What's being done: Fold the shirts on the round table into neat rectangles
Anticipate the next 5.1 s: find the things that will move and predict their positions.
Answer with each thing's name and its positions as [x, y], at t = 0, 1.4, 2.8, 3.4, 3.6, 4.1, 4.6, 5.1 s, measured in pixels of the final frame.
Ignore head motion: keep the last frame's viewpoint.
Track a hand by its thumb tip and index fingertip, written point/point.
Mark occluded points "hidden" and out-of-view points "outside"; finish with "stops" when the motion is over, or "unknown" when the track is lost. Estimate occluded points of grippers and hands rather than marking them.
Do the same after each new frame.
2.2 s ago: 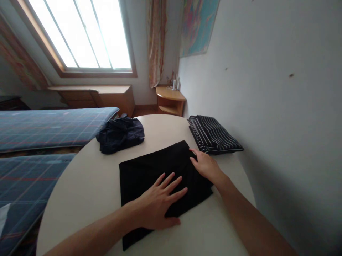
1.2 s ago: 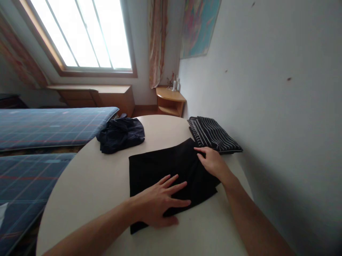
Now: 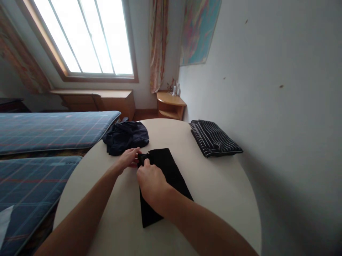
black folded garment: [163, 181] [159, 183] [171, 172] [188, 153] [195, 139] [215, 128] [215, 131] [216, 135]
left hand: [143, 147]/[141, 154] [149, 155]/[146, 161] [159, 163]/[155, 150] [165, 165]/[165, 154] [165, 165]/[165, 154] [165, 166]/[165, 155] [165, 166]/[165, 156] [136, 151]/[133, 142]
right hand: [143, 176]/[140, 176] [161, 234]/[160, 203] [182, 160]/[186, 165] [191, 140]/[186, 135] [195, 124]/[189, 121] [219, 118]/[215, 114] unknown

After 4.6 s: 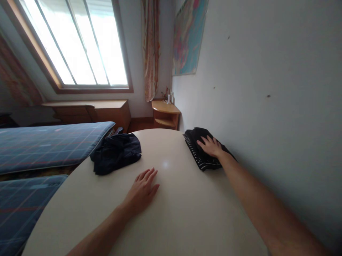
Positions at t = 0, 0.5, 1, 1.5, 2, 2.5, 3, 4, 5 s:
navy short-sleeved collared shirt: [116, 153] [116, 153] [131, 160] [154, 174] [154, 179] [157, 178] [157, 180] [158, 199] [161, 200]
left hand: [157, 184]/[157, 172] [126, 168]/[123, 158] [137, 178]/[142, 176] [150, 188]/[149, 171] [133, 173]/[136, 166] [132, 171]/[131, 160] [138, 169]/[134, 161] [131, 167]/[129, 158] [135, 177]/[134, 169]

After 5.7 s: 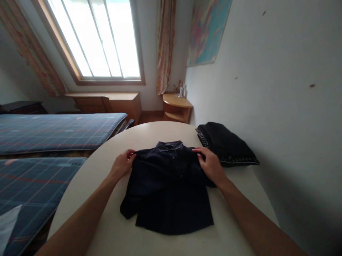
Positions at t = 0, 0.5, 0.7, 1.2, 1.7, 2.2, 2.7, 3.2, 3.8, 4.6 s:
navy short-sleeved collared shirt: [169, 187] [168, 187] [168, 187] [169, 182] [170, 182] [170, 181] [168, 180] [165, 172] [169, 166] [171, 160]
left hand: [135, 153]/[136, 152] [137, 148]/[134, 148] [140, 154]/[141, 146] [133, 149]/[131, 144] [153, 185]/[156, 168] [143, 158]/[145, 157] [150, 170]/[151, 153] [123, 150]/[129, 143] [133, 150]/[138, 144] [137, 153]/[140, 151]
right hand: [198, 155]/[192, 151] [190, 180]/[185, 153] [196, 168]/[186, 155] [189, 160]/[187, 154] [194, 157]/[187, 152] [193, 158]/[189, 153] [183, 166]/[182, 152] [198, 158]/[190, 150] [177, 181]/[178, 180] [184, 169]/[183, 170]

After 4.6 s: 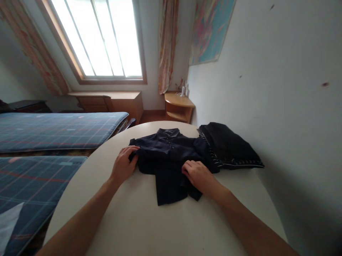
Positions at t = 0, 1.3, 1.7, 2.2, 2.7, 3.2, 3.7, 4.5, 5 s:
navy short-sleeved collared shirt: [171, 161] [169, 166] [168, 186] [167, 187] [166, 175] [163, 166] [162, 168] [164, 168] [165, 169]
left hand: [137, 154]/[139, 151] [153, 171]/[157, 166] [149, 163]/[149, 158] [147, 162]/[144, 152] [147, 149]/[142, 141] [148, 142]/[143, 135] [151, 152]/[152, 145] [163, 191]/[164, 193] [162, 188]/[164, 190]
right hand: [185, 170]/[184, 172] [190, 180]/[188, 178] [170, 232]/[178, 225] [174, 173]/[175, 161] [169, 148]/[170, 143] [168, 142]/[169, 138] [175, 145]/[174, 144] [184, 168]/[187, 170] [196, 164]/[197, 167]

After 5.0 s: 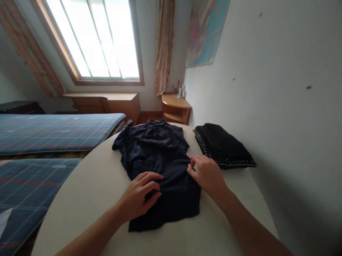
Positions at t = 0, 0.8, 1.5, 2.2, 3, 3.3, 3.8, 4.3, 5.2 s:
navy short-sleeved collared shirt: [160, 169] [158, 158] [160, 159] [159, 160] [161, 172] [159, 167] [160, 169] [158, 188] [154, 186]
left hand: [157, 189]/[159, 190] [124, 164]/[130, 154] [120, 157]/[119, 147] [121, 160]/[112, 149] [135, 171]/[134, 172] [149, 196]/[150, 185] [151, 210]/[155, 211] [146, 181]/[150, 171] [111, 144]/[110, 142]
right hand: [191, 165]/[192, 167] [181, 170]/[179, 171] [201, 155]/[200, 154] [190, 163]/[187, 162] [177, 206]/[177, 207] [186, 176]/[186, 178] [186, 198]/[182, 196] [179, 195]/[172, 185] [179, 200]/[176, 198]

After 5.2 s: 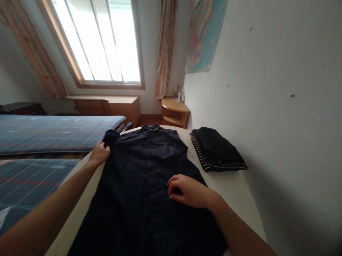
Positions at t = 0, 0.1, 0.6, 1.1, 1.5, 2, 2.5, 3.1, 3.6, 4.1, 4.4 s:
navy short-sleeved collared shirt: [149, 186] [146, 185] [148, 185] [147, 188] [141, 189] [145, 188] [144, 186] [144, 181] stops
left hand: [109, 145]/[109, 143] [113, 147]/[107, 141] [144, 163]/[140, 153] [144, 160]/[142, 151] [140, 165]/[137, 156] [152, 162]/[150, 152] [153, 162]/[154, 153] stops
right hand: [171, 199]/[169, 197] [171, 202]/[165, 196] [177, 190]/[174, 180] [164, 204]/[165, 202] [145, 248]/[149, 241] [171, 180]/[170, 166] [173, 159]/[173, 153] [183, 138]/[184, 137] [161, 152]/[165, 147] [161, 153]/[162, 151] [172, 147]/[172, 147]

